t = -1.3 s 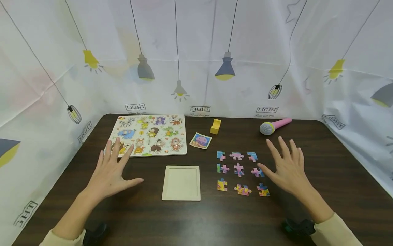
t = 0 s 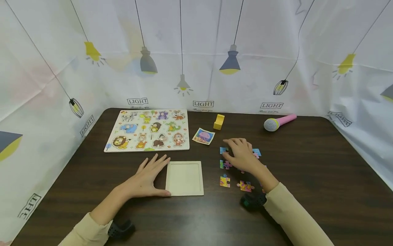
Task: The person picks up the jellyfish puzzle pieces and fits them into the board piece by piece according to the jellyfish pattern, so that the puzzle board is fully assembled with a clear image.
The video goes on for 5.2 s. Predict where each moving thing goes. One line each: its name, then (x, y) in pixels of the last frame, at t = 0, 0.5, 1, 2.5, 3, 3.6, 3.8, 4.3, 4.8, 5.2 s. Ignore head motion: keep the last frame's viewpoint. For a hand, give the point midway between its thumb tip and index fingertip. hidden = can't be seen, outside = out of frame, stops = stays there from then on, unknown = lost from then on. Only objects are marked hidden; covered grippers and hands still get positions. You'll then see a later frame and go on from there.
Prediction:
blue and pink corner puzzle piece: (223, 150) (223, 150) (224, 150) (213, 158) (197, 165) (182, 167) (180, 169) (177, 169) stops
right hand: (229, 146) (227, 149) (229, 149) (219, 153) (205, 162) (192, 162) (189, 163) (187, 164) (185, 167) (185, 169)

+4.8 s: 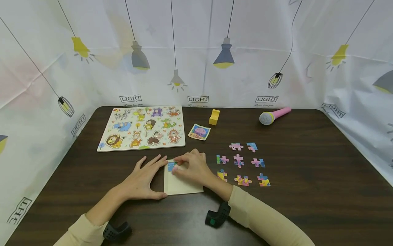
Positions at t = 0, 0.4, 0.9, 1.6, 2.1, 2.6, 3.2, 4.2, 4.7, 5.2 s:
pink jellyfish face puzzle piece: (236, 146) (236, 146) (236, 146) (236, 146) (236, 146) (236, 146) (236, 146) (237, 147) (236, 144) (218, 150)
right hand: (181, 164) (181, 166) (181, 166) (182, 163) (193, 154) (216, 145) (240, 142) (244, 146) (243, 144) (225, 147)

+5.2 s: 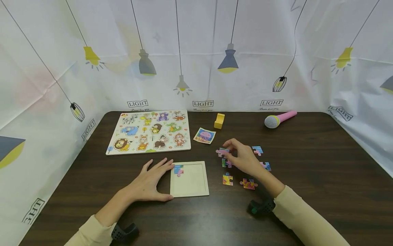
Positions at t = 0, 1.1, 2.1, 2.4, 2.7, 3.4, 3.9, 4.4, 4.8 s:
pink jellyfish face puzzle piece: (223, 152) (187, 168) stops
right hand: (230, 150) (197, 163) (196, 164) (196, 165) (196, 165) (194, 167) (211, 158) (236, 149) (255, 145)

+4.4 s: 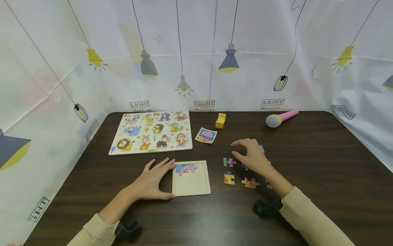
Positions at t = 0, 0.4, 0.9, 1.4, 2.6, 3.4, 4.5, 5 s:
blue and pink corner puzzle piece: (262, 148) (262, 148) (262, 148) (260, 148) (239, 150) (211, 157) (200, 165) (199, 167)
right hand: (238, 149) (256, 144) (265, 145) (263, 147) (245, 146) (218, 153) (207, 162) (206, 165)

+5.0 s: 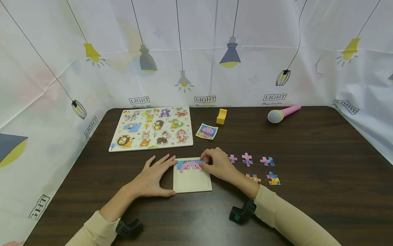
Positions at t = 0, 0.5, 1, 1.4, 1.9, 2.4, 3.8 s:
green and pink edge puzzle piece: (233, 159) (233, 159) (233, 159) (233, 159) (230, 159) (231, 158) (195, 166)
right hand: (207, 161) (207, 160) (217, 155) (229, 153) (236, 156) (236, 156) (205, 160)

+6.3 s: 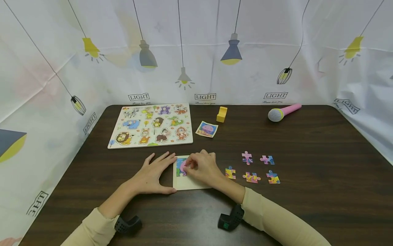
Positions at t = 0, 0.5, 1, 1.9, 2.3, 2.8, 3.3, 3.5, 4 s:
pink and purple puzzle piece: (247, 158) (247, 158) (247, 158) (247, 158) (245, 156) (246, 156) (244, 156) (241, 157) (236, 158)
right hand: (192, 166) (202, 157) (222, 151) (247, 152) (247, 154) (249, 154) (249, 149) (246, 150) (238, 150)

